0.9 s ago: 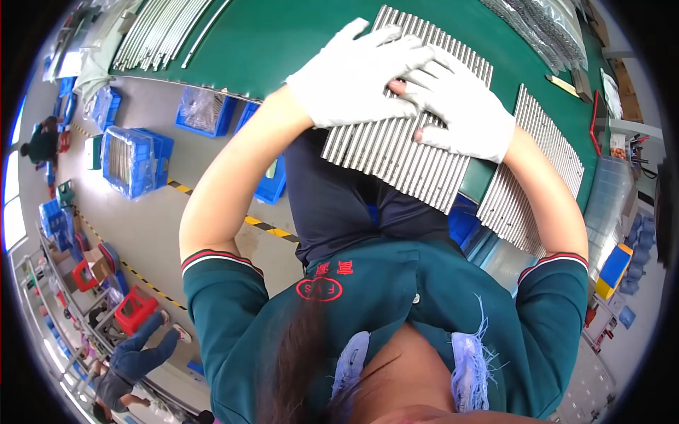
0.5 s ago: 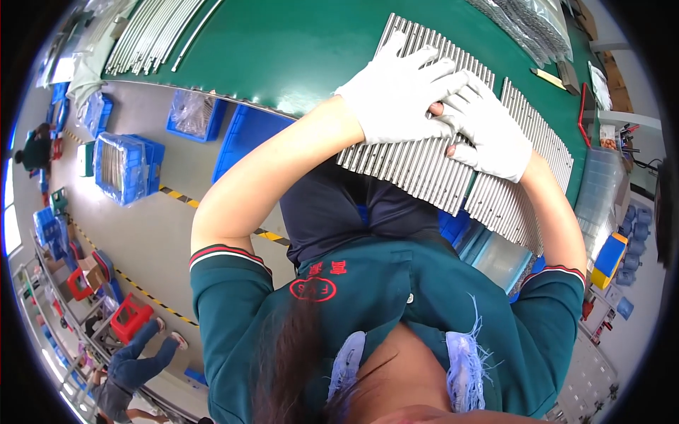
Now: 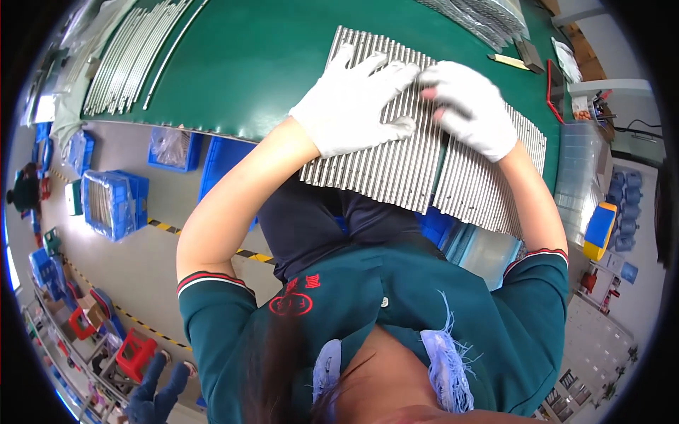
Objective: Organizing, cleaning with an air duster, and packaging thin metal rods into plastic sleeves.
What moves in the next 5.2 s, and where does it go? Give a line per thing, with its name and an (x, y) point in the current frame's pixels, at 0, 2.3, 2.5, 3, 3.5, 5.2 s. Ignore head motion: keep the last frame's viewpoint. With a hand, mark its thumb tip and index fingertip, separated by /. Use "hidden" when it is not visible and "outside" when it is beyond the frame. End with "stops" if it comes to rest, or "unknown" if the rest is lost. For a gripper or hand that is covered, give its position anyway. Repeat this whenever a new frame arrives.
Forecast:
row of thin metal rods: (380, 122) (387, 117) (387, 117) (387, 117) (387, 117) (424, 135)
cream utility knife: (509, 61) (344, 181) (341, 182) (341, 182) (340, 210) (502, 73)
left hand: (407, 124)/(413, 69) (320, 119)/(331, 92) unknown
right hand: (434, 115)/(431, 93) (382, 197)/(365, 176) (380, 197)/(363, 182) (384, 203)/(367, 183) (375, 224)/(359, 201) (452, 93)/(455, 67)

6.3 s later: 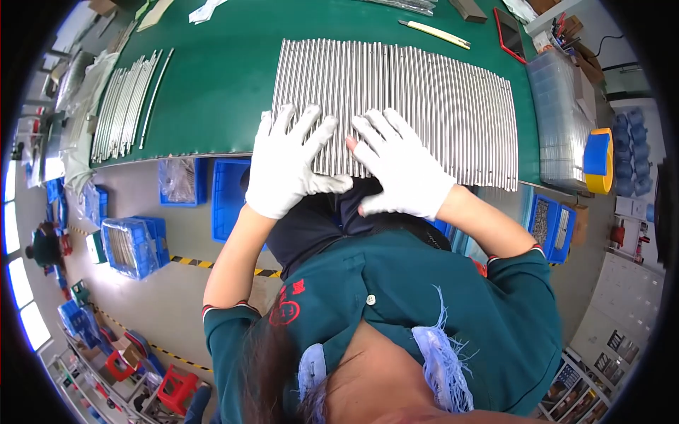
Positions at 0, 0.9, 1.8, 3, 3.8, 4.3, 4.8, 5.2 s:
row of thin metal rods: (390, 112) (400, 106) (400, 106) (400, 106) (384, 108) (380, 107) stops
dark gray sanding block: (468, 10) (468, 10) (468, 10) outside (408, 89) (352, 97) (387, 85) (411, 78)
left hand: (342, 184)/(330, 117) (323, 225)/(312, 206) (322, 230)/(317, 216) (354, 194)/(353, 157) (354, 176)/(366, 146) (371, 178)/(368, 152) stops
right hand: (360, 204)/(351, 136) (397, 226)/(395, 186) (467, 204)/(479, 175) (481, 2)/outside (420, 119)/(410, 82) (376, 120)/(348, 97) (406, 106)/(383, 83) (430, 101)/(408, 73)

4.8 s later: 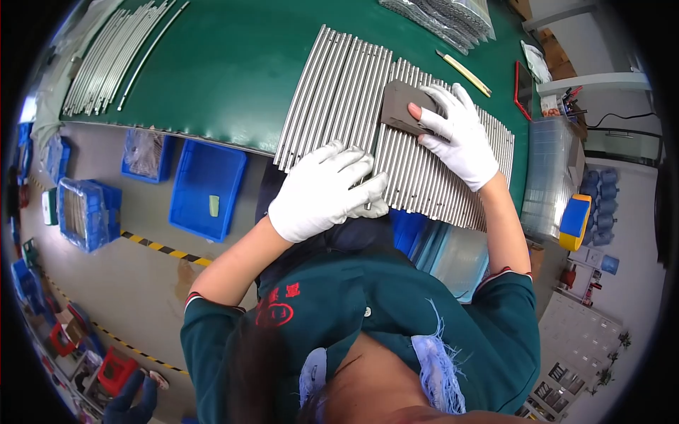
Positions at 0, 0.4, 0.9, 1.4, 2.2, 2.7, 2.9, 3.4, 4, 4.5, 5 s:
row of thin metal rods: (393, 129) (392, 129) (393, 130) (395, 130) (400, 130) (396, 131) (396, 131) (396, 131) (396, 131) (396, 131) (409, 133)
dark gray sanding block: (407, 108) (429, 107) (410, 88) (384, 74) (398, 63) (412, 62) (437, 39) (313, 37) (266, 58) (520, 75) (509, 85)
single thin metal rod: hidden hidden hidden hidden hidden hidden hidden (277, 148) (285, 149) (272, 91) hidden
left hand: (371, 199)/(378, 176) (372, 201)/(378, 178) (370, 204)/(377, 178) (365, 201)/(378, 177) (380, 195)/(389, 174) (380, 197)/(394, 170) (368, 185)/(377, 156) (304, 216)/(293, 205) (326, 225)/(305, 198) (256, 148)/(258, 122) (313, 172)/(295, 108)
right hand: (420, 135)/(408, 107) (441, 135)/(431, 103) (416, 113)/(405, 86) (401, 100)/(389, 74) (408, 86)/(401, 59) (421, 85)/(415, 60) (443, 69)/(443, 36) (335, 57)/(320, 29) (297, 72)/(272, 51) (514, 84)/(528, 77) (407, 204)/(423, 150)

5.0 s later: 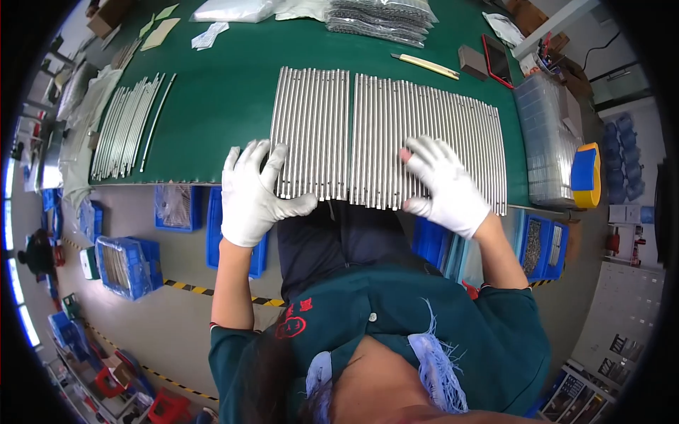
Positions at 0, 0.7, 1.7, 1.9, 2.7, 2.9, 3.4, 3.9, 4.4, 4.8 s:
row of thin metal rods: (384, 140) (374, 141) (368, 139) (372, 140) (385, 141) (375, 143) (371, 141) (366, 140) stops
left hand: (310, 196)/(280, 145) (301, 223)/(280, 174) (284, 215)/(258, 169) (286, 209)/(260, 164) (298, 199)/(278, 147) (296, 201)/(276, 150) (298, 199)/(275, 150) stops
right hand: (402, 206)/(405, 152) (314, 250)/(288, 207) (329, 255)/(304, 207) (381, 245)/(371, 198) (361, 242)/(375, 175) (423, 193)/(455, 145) (447, 170)/(483, 135) (461, 174)/(490, 139) (436, 180)/(443, 146) (455, 167)/(471, 137)

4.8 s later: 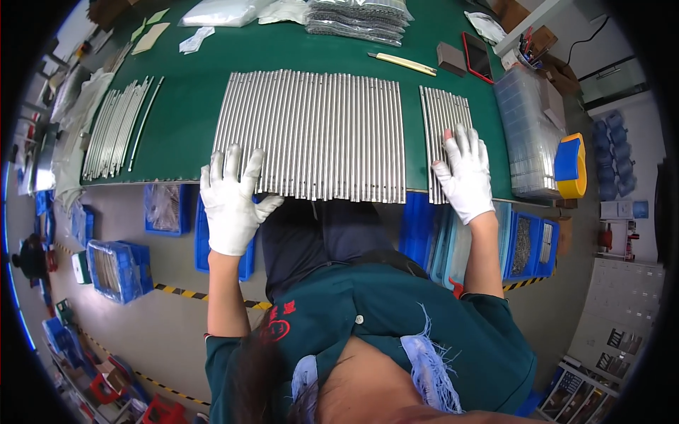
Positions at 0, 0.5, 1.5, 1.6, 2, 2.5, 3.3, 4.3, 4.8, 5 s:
row of thin metal rods: (342, 136) (342, 134) (341, 135) (343, 134) (340, 135) (350, 132) (322, 130) (342, 134) stops
white wiping cloth: (284, 12) (284, 12) (284, 12) (284, 12) (284, 12) (284, 12) (284, 12) (274, 127) (265, 92) (298, 146)
left hand: (281, 196)/(255, 148) (280, 196)/(261, 149) (334, 249)/(322, 187) (316, 216)/(296, 158) (344, 199)/(330, 141) (295, 160)/(269, 116) (221, 140)/(240, 118) (282, 192)/(236, 152) (281, 190)/(238, 148) (276, 189)/(236, 148)
right hand: (435, 162)/(450, 131) (332, 187)/(331, 147) (374, 184)/(376, 146) (376, 184)/(379, 146) (373, 183)/(376, 145) (374, 186)/(377, 144) (270, 44)/(290, 40) (272, 146)/(254, 109) (255, 102)/(256, 69) (297, 167)/(279, 125)

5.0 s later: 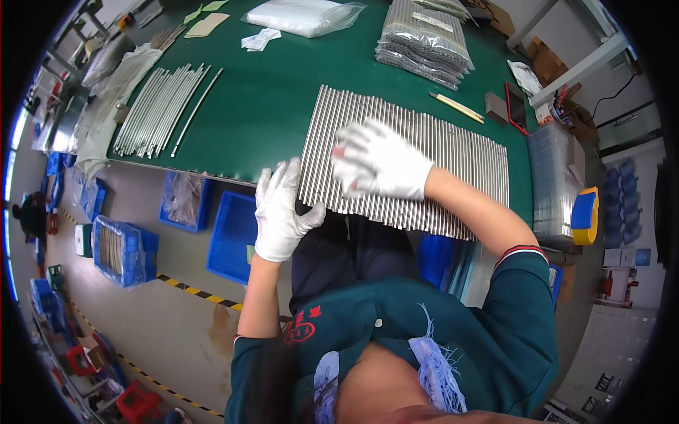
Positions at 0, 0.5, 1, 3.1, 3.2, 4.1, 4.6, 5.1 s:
row of thin metal rods: (403, 164) (408, 165) (403, 166) (390, 164) (391, 164) (388, 164) (393, 167) (398, 167)
white wiping cloth: (353, 167) (453, 146) (410, 138) (426, 131) (420, 131) (460, 105) (460, 172) (436, 151)
left hand: (328, 205)/(294, 158) (318, 195)/(299, 160) (378, 176)/(370, 134) (254, 102)/(281, 98) (254, 102)/(280, 99) (253, 103)/(280, 99) (297, 125)/(303, 111) (367, 196)/(373, 153)
right hand: (350, 188)/(337, 144) (450, 150)/(453, 121) (406, 145)/(404, 110) (420, 153)/(415, 119) (412, 154)/(406, 118) (462, 85)/(455, 83) (458, 182)/(456, 149) (433, 162)/(432, 125)

